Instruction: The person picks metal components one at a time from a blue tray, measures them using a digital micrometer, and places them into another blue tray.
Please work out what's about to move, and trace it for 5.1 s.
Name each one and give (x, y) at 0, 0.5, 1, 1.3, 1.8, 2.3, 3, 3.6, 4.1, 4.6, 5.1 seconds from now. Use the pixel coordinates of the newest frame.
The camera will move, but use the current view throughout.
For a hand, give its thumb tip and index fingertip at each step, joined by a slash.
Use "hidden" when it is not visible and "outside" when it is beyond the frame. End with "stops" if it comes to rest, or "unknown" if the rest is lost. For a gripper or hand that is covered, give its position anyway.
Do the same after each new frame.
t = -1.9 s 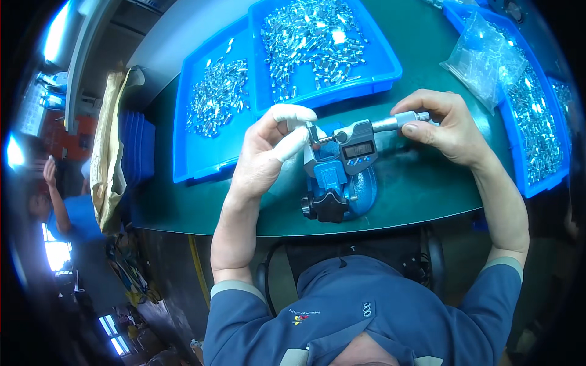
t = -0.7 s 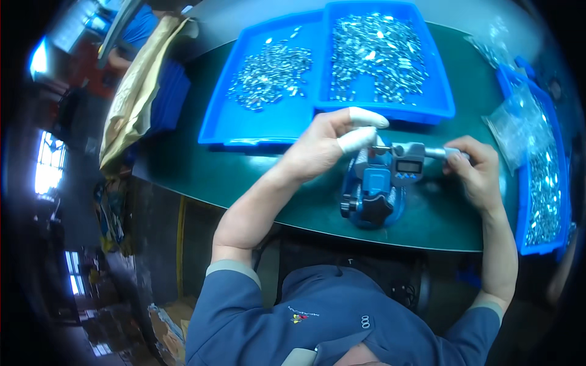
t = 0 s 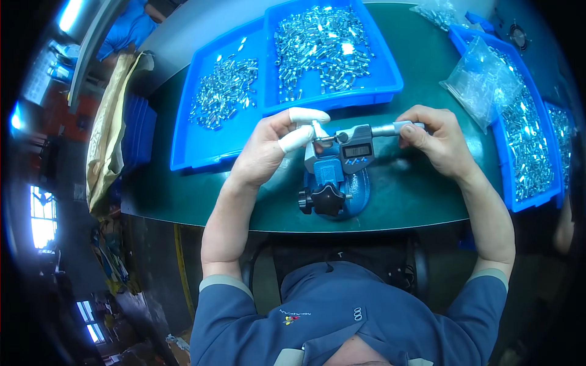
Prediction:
left hand: (314, 129)/(324, 119) (316, 129)/(322, 119) (316, 130)/(324, 119) (316, 128)/(325, 118) (315, 127)/(323, 121) (316, 127)/(324, 121) (317, 126)/(326, 117) (273, 80)/(269, 70) (303, 77)/(297, 72) (316, 123)/(323, 111) (313, 129)/(321, 118)

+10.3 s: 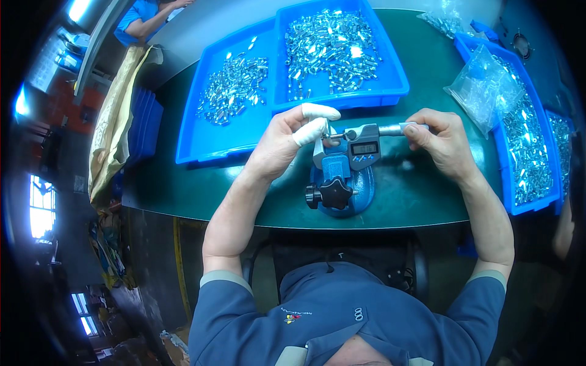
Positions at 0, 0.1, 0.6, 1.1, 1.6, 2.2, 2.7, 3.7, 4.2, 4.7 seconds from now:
left hand: (326, 122)/(334, 116) (325, 121)/(335, 116) (326, 127)/(334, 120) (328, 125)/(334, 118) (323, 119)/(334, 116) (324, 125)/(332, 117) (327, 127)/(333, 117) (326, 125)/(334, 116) (252, 85)/(241, 69) (307, 97)/(309, 87)

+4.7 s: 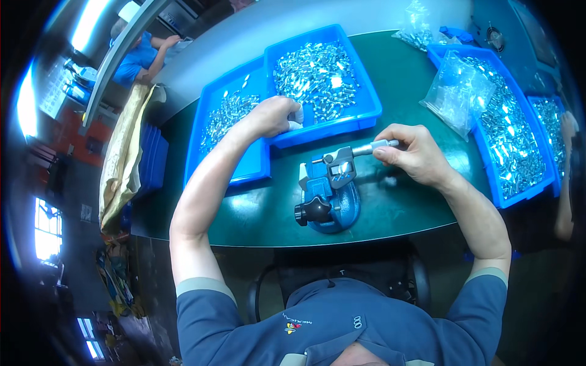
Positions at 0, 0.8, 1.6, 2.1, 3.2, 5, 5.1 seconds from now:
small silver metal component: hidden (307, 90) (314, 155) stops
left hand: (297, 128)/(298, 118) (303, 110)/(305, 99) (309, 154)/(313, 143) (309, 154)/(313, 144) (307, 149)/(316, 139) stops

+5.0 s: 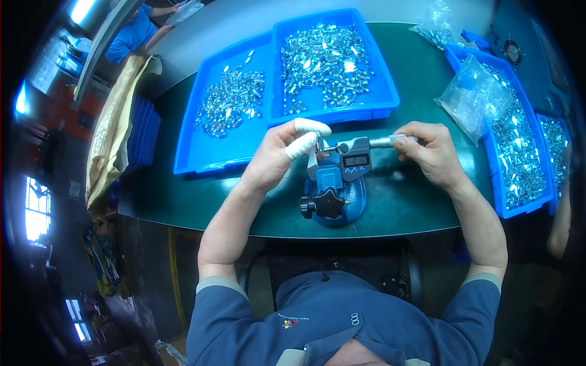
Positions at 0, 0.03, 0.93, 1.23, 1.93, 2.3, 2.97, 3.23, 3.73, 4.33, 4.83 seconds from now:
left hand: (316, 137)/(325, 131) (317, 137)/(325, 131) (319, 140)/(326, 134) (318, 139)/(325, 134) (315, 142)/(320, 135) (313, 137)/(316, 131) (296, 111)/(296, 101) (300, 113)/(300, 102) (315, 93)/(306, 87) (313, 101)/(312, 90) (308, 95)/(314, 84)

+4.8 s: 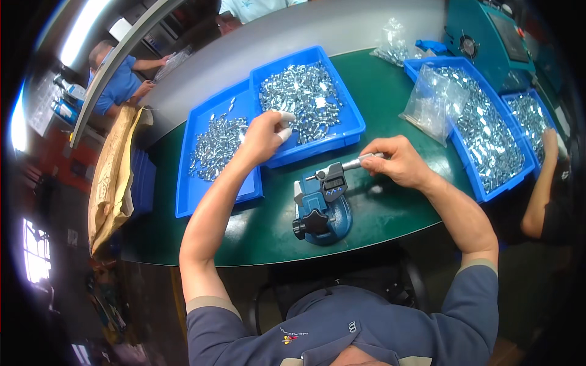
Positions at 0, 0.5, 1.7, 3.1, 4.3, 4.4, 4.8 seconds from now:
left hand: (288, 134)/(291, 123) (298, 177)/(299, 164) (300, 175)/(302, 162) (296, 172)/(303, 163) (302, 177)/(308, 164) stops

